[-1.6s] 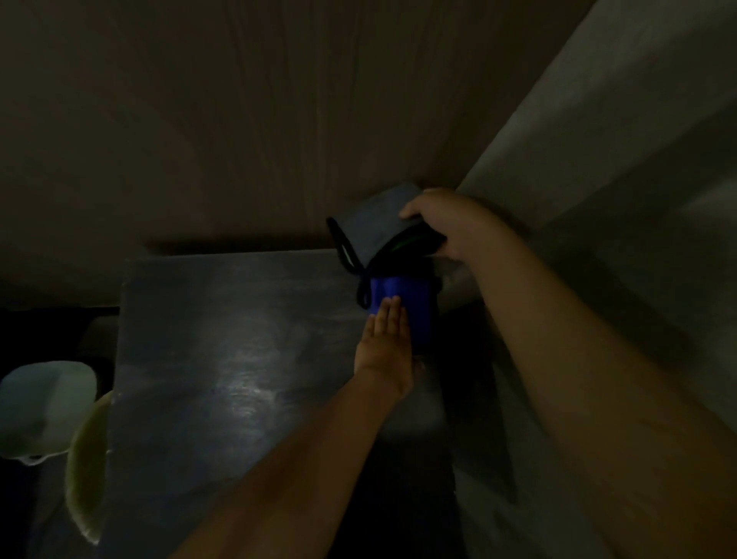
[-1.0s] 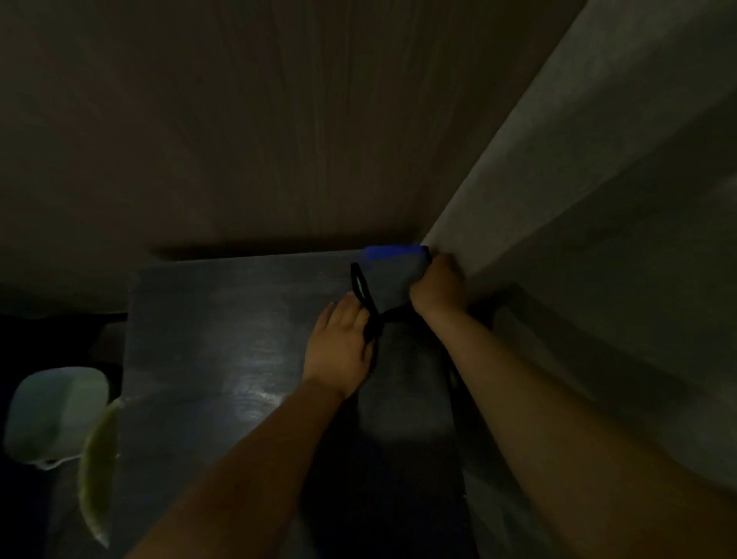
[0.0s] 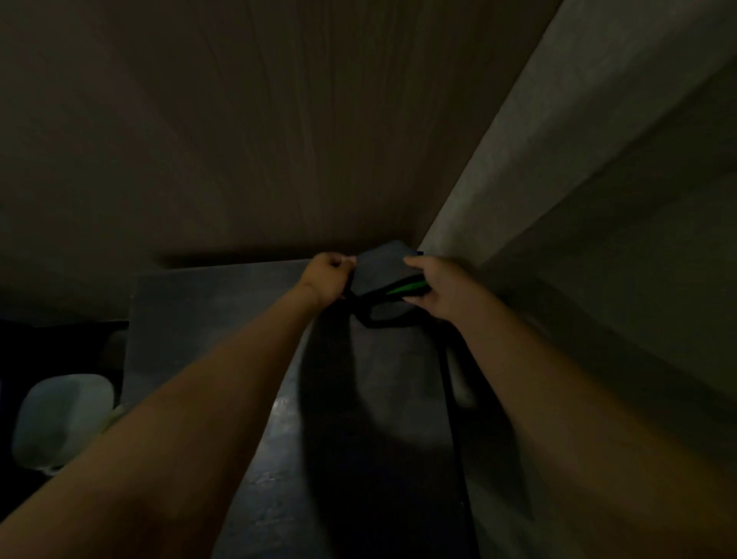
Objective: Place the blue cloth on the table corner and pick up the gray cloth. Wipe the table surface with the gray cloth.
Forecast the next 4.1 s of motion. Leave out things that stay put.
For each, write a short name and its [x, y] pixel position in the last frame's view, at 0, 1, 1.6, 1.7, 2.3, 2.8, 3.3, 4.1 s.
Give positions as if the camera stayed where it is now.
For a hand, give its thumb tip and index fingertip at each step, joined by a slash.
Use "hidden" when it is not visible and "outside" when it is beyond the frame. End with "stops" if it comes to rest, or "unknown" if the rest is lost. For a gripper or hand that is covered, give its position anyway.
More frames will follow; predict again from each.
gray cloth with black trim: [385, 277] [320, 291] [325, 288] [325, 288] [324, 290] [309, 289] [270, 291] [187, 300]
left hand: [351, 258]/[356, 274] [316, 304]/[294, 273] [338, 342]/[327, 282] [337, 345]/[328, 284] [332, 351]/[323, 283] [329, 348]/[307, 279] [283, 342]/[267, 283] [201, 357]/[182, 296]
right hand: [400, 262]/[402, 266] [337, 283]/[342, 247] [335, 330]/[327, 277] [338, 324]/[328, 277] [329, 337]/[330, 279] [323, 332]/[316, 277] [281, 336]/[277, 280] [196, 335]/[194, 292]

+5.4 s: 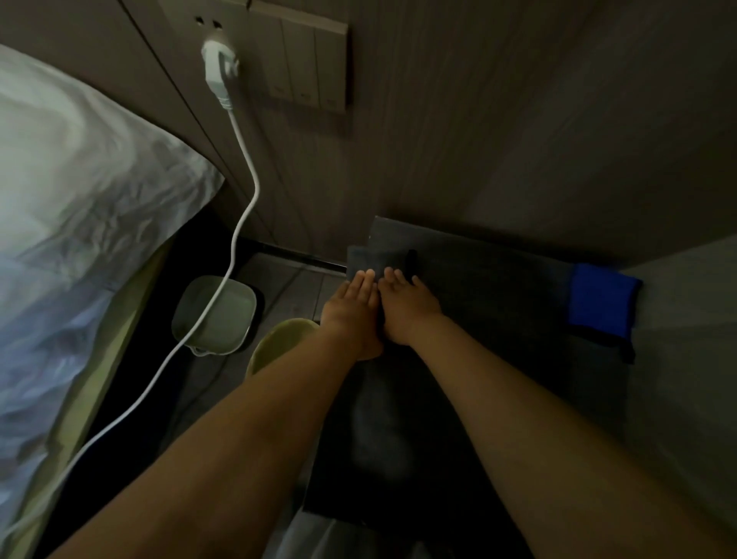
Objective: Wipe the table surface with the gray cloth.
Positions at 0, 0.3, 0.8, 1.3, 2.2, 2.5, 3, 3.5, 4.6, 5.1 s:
gray cloth with black trim: [379, 278] [379, 282] [398, 290] [431, 298] [494, 319] [514, 324] [526, 331] [526, 351] [606, 378] [605, 387]
left hand: [384, 334]/[379, 273] [391, 344]/[382, 276] [410, 352]/[399, 283] [436, 362]/[431, 293] [495, 370]/[496, 311] [514, 375]/[518, 318] [527, 388]/[530, 326] [530, 414]/[533, 348] [609, 436]/[613, 374] [605, 447]/[612, 384]
right hand: [380, 320]/[379, 271] [381, 327]/[380, 276] [400, 330]/[399, 282] [432, 334]/[432, 291] [492, 359]/[493, 312] [512, 367]/[514, 318] [525, 378]/[524, 322] [526, 386]/[523, 341] [609, 417]/[605, 368] [607, 426]/[604, 375]

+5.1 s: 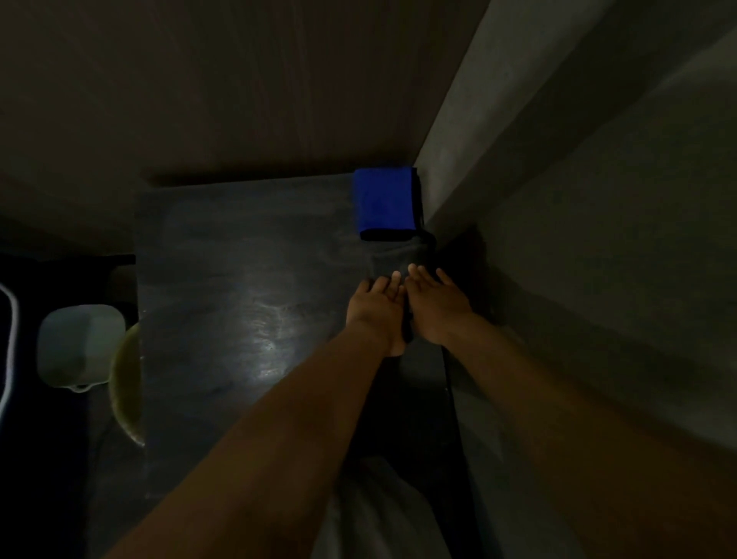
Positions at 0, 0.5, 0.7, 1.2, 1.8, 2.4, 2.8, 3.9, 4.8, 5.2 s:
gray cloth with black trim: [402, 279] [398, 297] [384, 298] [343, 301] [289, 304] [218, 312] [179, 317] [153, 342] [195, 359] [249, 353]
left hand: [409, 332]/[408, 273] [401, 350]/[400, 292] [389, 352]/[386, 295] [349, 353]/[344, 297] [297, 357]/[288, 299] [234, 365]/[217, 305] [200, 368]/[182, 310] [167, 391]/[154, 337] [209, 417]/[203, 355] [255, 407]/[253, 349]
right hand: [409, 312]/[404, 267] [411, 331]/[402, 285] [392, 332]/[387, 289] [346, 338]/[347, 293] [291, 343]/[294, 295] [226, 352]/[222, 302] [189, 357]/[186, 306] [163, 385]/[161, 332] [205, 389]/[203, 346] [258, 390]/[257, 343]

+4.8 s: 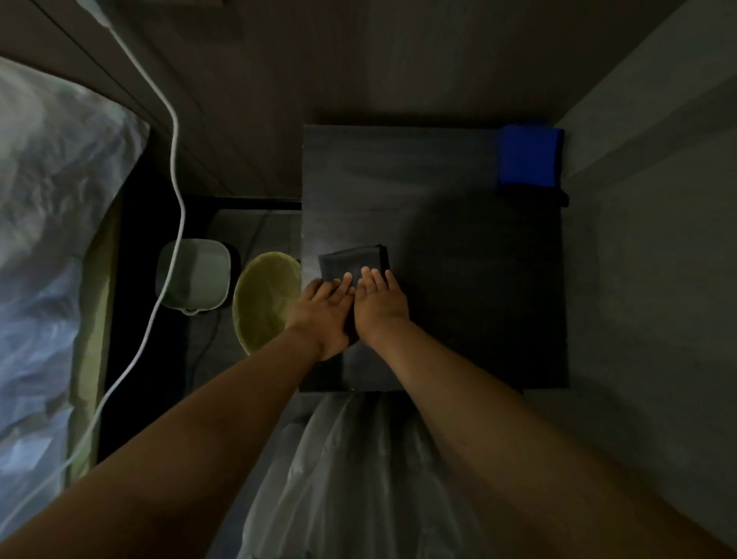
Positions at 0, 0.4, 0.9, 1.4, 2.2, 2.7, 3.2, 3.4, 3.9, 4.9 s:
gray cloth with black trim: [355, 278] [400, 280] [450, 282] [497, 284] [538, 289] [546, 289] [550, 301] [555, 318] [554, 321] [488, 327]
left hand: [367, 328]/[359, 276] [406, 326]/[402, 278] [453, 324]/[452, 280] [502, 326]/[499, 282] [545, 327]/[541, 285] [545, 329]/[548, 285] [553, 347]/[551, 302] [556, 363]/[553, 320] [550, 365]/[550, 319] [486, 368]/[485, 320]
right hand: [363, 304]/[357, 270] [406, 313]/[403, 274] [458, 312]/[454, 276] [506, 315]/[502, 279] [546, 316]/[542, 281] [549, 323]/[549, 281] [557, 338]/[552, 294] [564, 357]/[558, 311] [564, 359]/[557, 313] [485, 363]/[489, 317]

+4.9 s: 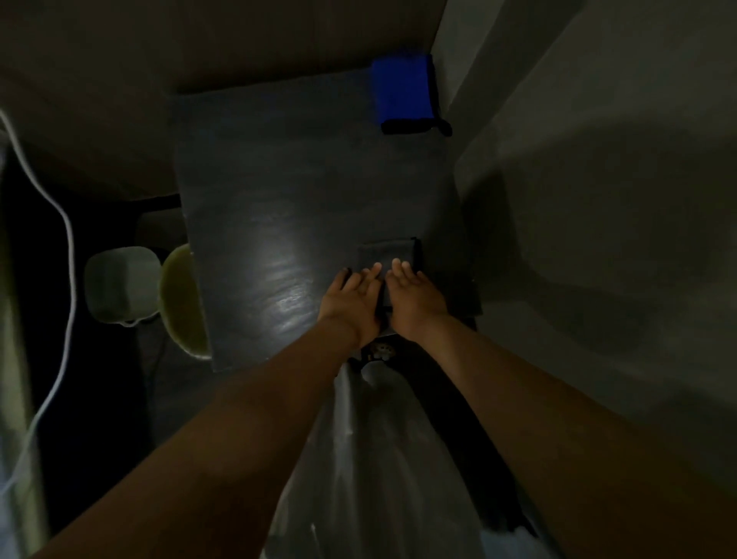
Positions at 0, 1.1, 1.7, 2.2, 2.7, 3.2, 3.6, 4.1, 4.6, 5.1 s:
gray cloth with black trim: [387, 270] [272, 293] [227, 305] [219, 308] [226, 341] [232, 339] [257, 334] [297, 323] [349, 309] [395, 301]
left hand: [388, 309]/[384, 263] [281, 341]/[269, 287] [238, 352]/[222, 301] [235, 355]/[221, 303] [236, 399]/[229, 338] [244, 395]/[236, 335] [263, 389]/[262, 330] [304, 377]/[302, 321] [351, 362]/[353, 309] [399, 350]/[400, 301]
right hand: [390, 305]/[390, 260] [271, 330]/[275, 283] [227, 341]/[229, 296] [224, 343]/[223, 298] [235, 377]/[230, 329] [241, 367]/[236, 327] [268, 363]/[261, 322] [306, 354]/[301, 311] [360, 337]/[351, 299] [410, 329]/[399, 290]

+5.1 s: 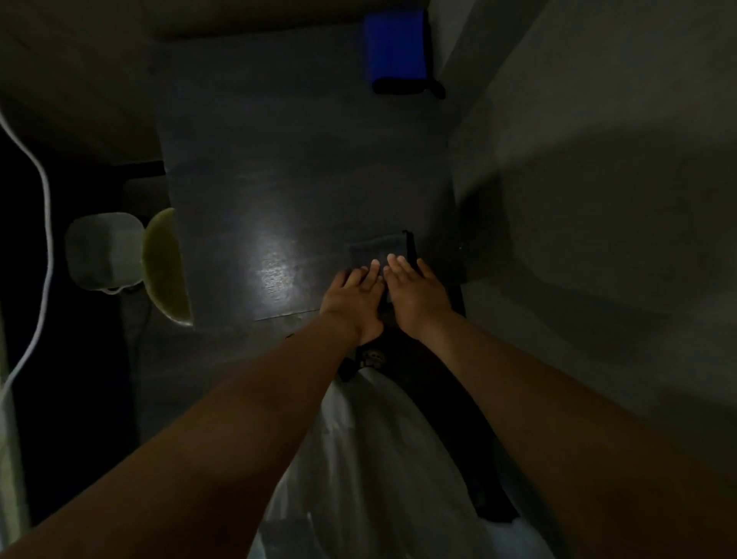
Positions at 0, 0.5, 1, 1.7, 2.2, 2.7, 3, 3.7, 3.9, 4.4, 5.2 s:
gray cloth with black trim: [381, 265] [413, 263] [449, 263] [448, 236] [441, 199] [433, 162] [426, 136] [419, 115] [419, 114] [418, 116] [410, 118]
left hand: [382, 314]/[387, 265] [418, 304]/[418, 264] [453, 304]/[455, 265] [458, 280]/[451, 233] [454, 240]/[445, 193] [445, 199]/[436, 153] [437, 173]/[429, 126] [434, 151]/[423, 105] [431, 152]/[425, 106] [425, 159]/[421, 114] [437, 173]/[432, 150]
right hand: [395, 294]/[386, 255] [430, 290]/[417, 253] [465, 290]/[456, 254] [448, 266]/[451, 228] [444, 228]/[445, 193] [439, 189]/[437, 153] [430, 166]/[429, 127] [423, 152]/[421, 106] [427, 144]/[422, 104] [431, 147]/[418, 103] [398, 134]/[374, 125]

